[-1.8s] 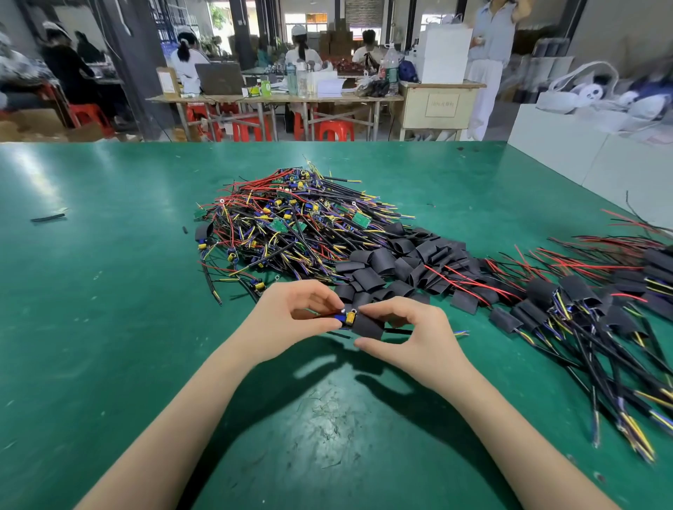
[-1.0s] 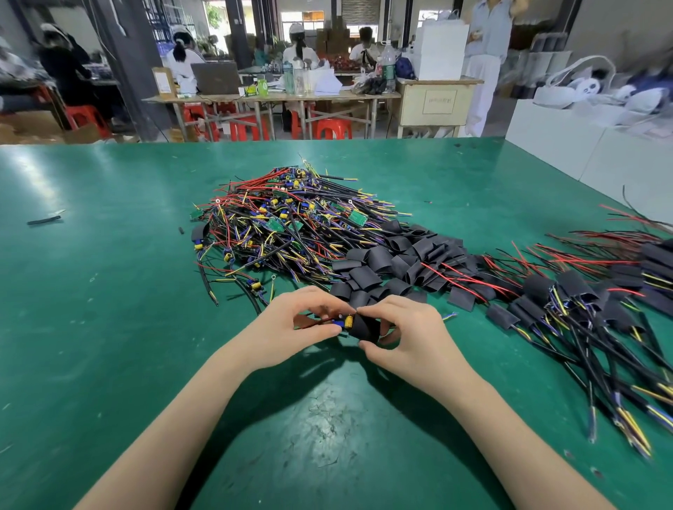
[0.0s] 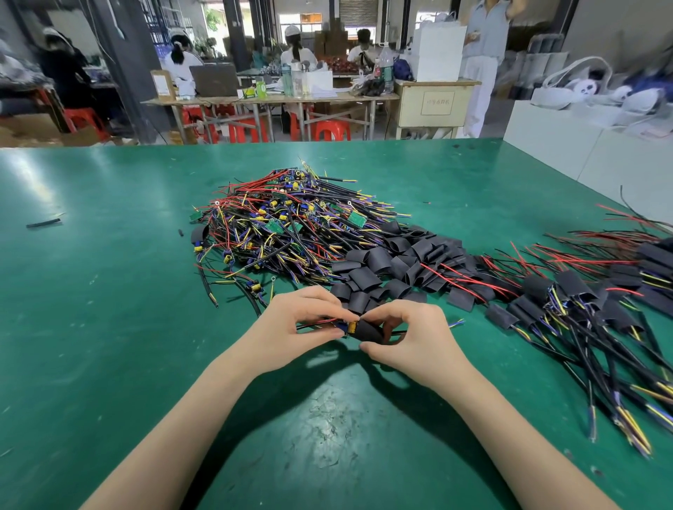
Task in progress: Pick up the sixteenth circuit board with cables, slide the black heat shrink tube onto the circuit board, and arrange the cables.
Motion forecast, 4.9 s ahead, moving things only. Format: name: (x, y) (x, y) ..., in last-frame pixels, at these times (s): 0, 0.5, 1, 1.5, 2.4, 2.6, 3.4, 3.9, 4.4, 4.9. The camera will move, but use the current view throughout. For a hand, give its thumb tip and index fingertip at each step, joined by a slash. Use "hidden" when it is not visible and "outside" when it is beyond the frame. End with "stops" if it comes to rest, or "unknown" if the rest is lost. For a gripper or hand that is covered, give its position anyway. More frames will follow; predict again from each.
left hand: (340, 328)/(357, 315) (344, 331)/(357, 317) (342, 331)/(348, 308) (338, 327)/(346, 312) (342, 332)/(347, 311) (342, 326)/(339, 319) (340, 340)/(343, 320) (338, 335)/(336, 318) (338, 334)/(335, 321) (352, 325)/(350, 312)
right hand: (367, 347)/(358, 326) (366, 348)/(356, 325) (366, 346)/(358, 327) (362, 344)/(363, 319) (364, 344)/(364, 326) (365, 343)/(362, 323) (367, 342)/(359, 322) (367, 338)/(360, 320) (369, 337)/(360, 320) (374, 326)/(371, 320)

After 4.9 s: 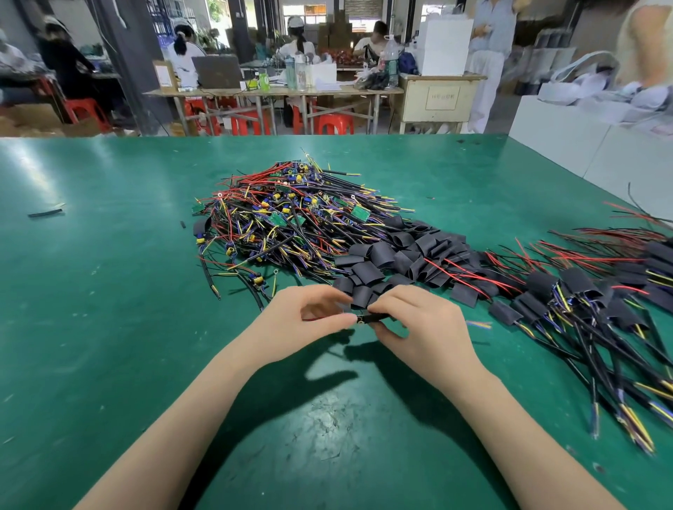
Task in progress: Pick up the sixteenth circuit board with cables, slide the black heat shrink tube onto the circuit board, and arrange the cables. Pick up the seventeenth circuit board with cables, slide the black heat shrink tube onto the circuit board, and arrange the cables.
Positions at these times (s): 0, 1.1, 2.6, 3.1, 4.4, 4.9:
black heat shrink tube: (374, 317) (369, 326) (369, 323) (364, 332) hidden hidden
black heat shrink tube: hidden hidden hidden hidden (396, 305) (406, 316)
left hand: (355, 319)/(353, 306) (345, 325)/(352, 311) (345, 325)/(351, 301) (347, 334)/(347, 323) (318, 286)/(324, 280) (280, 243)/(286, 233)
right hand: (377, 320)/(374, 314) (368, 340)/(366, 321) (358, 334)/(356, 315) (353, 343)/(351, 316) (430, 289)/(429, 272) (394, 317)/(393, 306)

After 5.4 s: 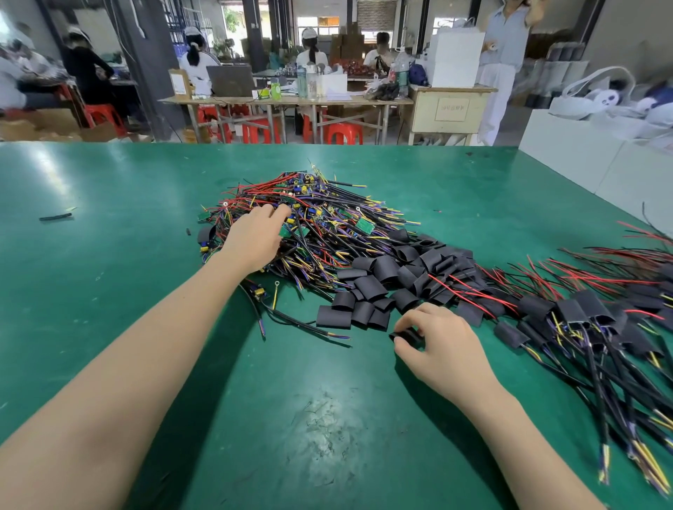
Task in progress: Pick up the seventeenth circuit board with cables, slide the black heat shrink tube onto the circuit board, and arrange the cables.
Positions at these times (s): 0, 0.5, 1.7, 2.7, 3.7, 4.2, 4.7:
green circuit board with cables: hidden (289, 213) (280, 195) (290, 313) (298, 322) (319, 353) (340, 316)
black heat shrink tube: (406, 336) (408, 338) (406, 336) (411, 342) (398, 331) (372, 335) (390, 312)
left hand: (277, 233)/(285, 208) (293, 234)/(303, 225) (269, 204)/(278, 197) (319, 305)/(321, 312) (332, 320)/(333, 328) (340, 313)/(347, 303) (349, 328)/(347, 328)
right hand: (398, 336)/(396, 333) (398, 337)/(396, 333) (399, 341)/(398, 325) (404, 351)/(410, 334) (396, 345)/(405, 324) (369, 346)/(377, 331) (390, 314)/(398, 303)

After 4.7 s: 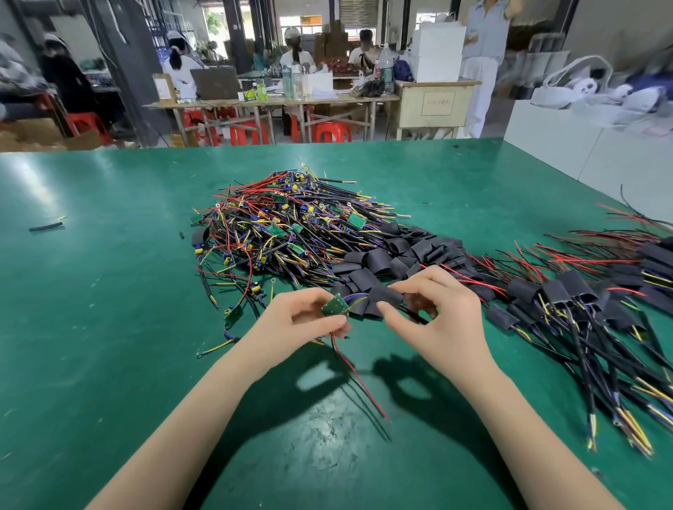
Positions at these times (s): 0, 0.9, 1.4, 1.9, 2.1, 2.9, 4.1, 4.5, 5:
green circuit board with cables: (335, 307) (346, 313) (342, 313) (343, 314) (345, 316) (344, 320) (344, 312) (345, 320) (346, 319)
black heat shrink tube: (384, 301) (375, 317) (370, 321) (370, 323) (369, 325) (365, 325) stops
left hand: (345, 319)/(343, 319) (343, 302)/(348, 307) (343, 324)/(348, 309) (345, 325)/(343, 306) (346, 326)/(347, 307) (339, 332)/(342, 321) (333, 316)/(340, 307) (334, 325)/(340, 316) (338, 325)/(336, 316)
right hand: (384, 303)/(391, 292) (372, 324)/(376, 315) (368, 329)/(371, 323) (368, 333)/(366, 315) (363, 336)/(361, 320) (364, 335)/(360, 315) (367, 333)/(363, 305) (369, 338)/(363, 309) (361, 337)/(364, 303)

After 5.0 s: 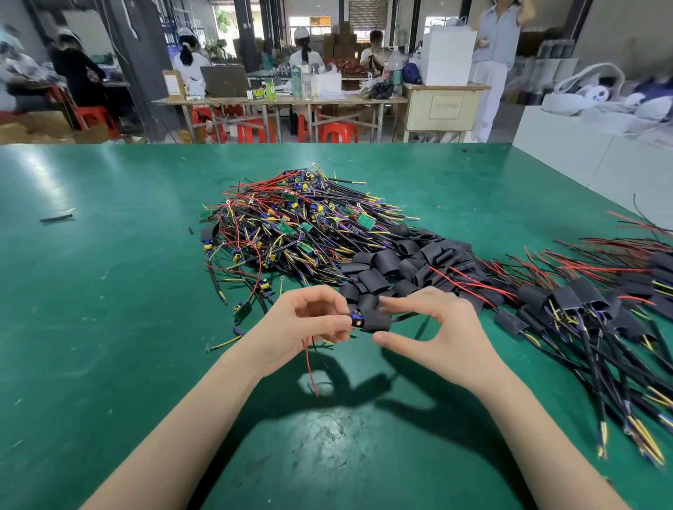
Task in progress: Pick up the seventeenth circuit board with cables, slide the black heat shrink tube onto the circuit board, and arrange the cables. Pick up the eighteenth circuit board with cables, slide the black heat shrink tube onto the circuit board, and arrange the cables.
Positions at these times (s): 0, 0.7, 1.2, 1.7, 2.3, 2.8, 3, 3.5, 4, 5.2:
green circuit board with cables: (357, 319) (360, 338) (355, 328) (354, 318) (355, 325) (368, 307) (378, 312) (571, 248) hidden hidden
black heat shrink tube: (375, 321) (373, 333) (368, 326) (364, 319) (363, 325) (375, 307) (384, 312) (574, 248) hidden hidden
green circuit board with cables: (243, 312) (243, 312) (243, 312) (243, 312) (243, 312) (243, 312) (243, 312) (243, 312) hidden (272, 309)
black heat shrink tube: hidden hidden hidden hidden hidden (346, 310) (346, 310) (346, 310) (346, 310) (355, 321)
left hand: (349, 325)/(348, 315) (353, 343)/(350, 330) (349, 332)/(346, 319) (348, 323)/(343, 313) (350, 331)/(344, 317) (344, 307)/(342, 313) (339, 303)/(347, 315) (329, 295)/(341, 307) (317, 285)/(328, 290) (279, 284)/(286, 262)
right hand: (372, 337)/(375, 304) (366, 351)/(363, 337) (370, 345)/(372, 335) (367, 340)/(374, 328) (366, 341)/(370, 335) (381, 315)/(399, 323) (395, 317)/(405, 323) (588, 249)/(589, 266) (478, 273)/(489, 270) (359, 331)/(354, 311)

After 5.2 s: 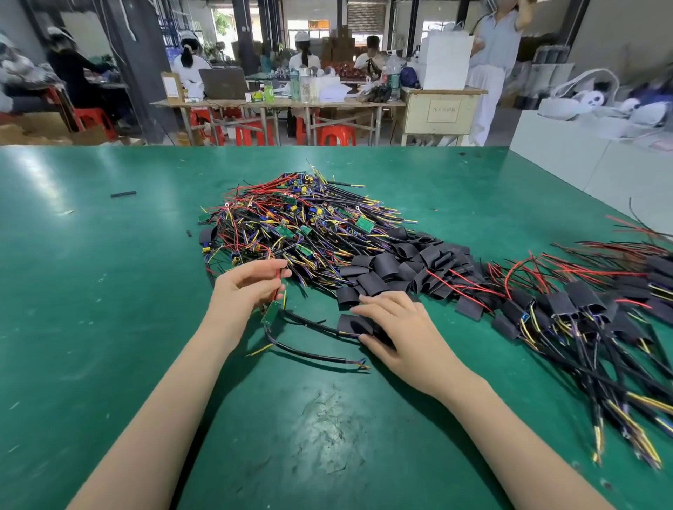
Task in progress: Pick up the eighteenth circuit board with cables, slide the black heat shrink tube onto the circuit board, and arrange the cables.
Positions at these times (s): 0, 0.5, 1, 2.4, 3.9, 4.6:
green circuit board with cables: (271, 312) (268, 312) (263, 272) (264, 263) (269, 273) (266, 273)
black heat shrink tube: (354, 325) (363, 336) (377, 314) (389, 313) (387, 310) (385, 315)
left hand: (278, 287)/(285, 265) (295, 319)/(277, 306) (271, 268)/(265, 265) (257, 249)/(282, 255) (269, 258)/(294, 264) (261, 257)/(292, 260)
right hand: (359, 334)/(353, 314) (362, 348)/(366, 319) (373, 329)/(373, 296) (391, 324)/(384, 304) (386, 323)/(382, 297) (384, 330)/(381, 305)

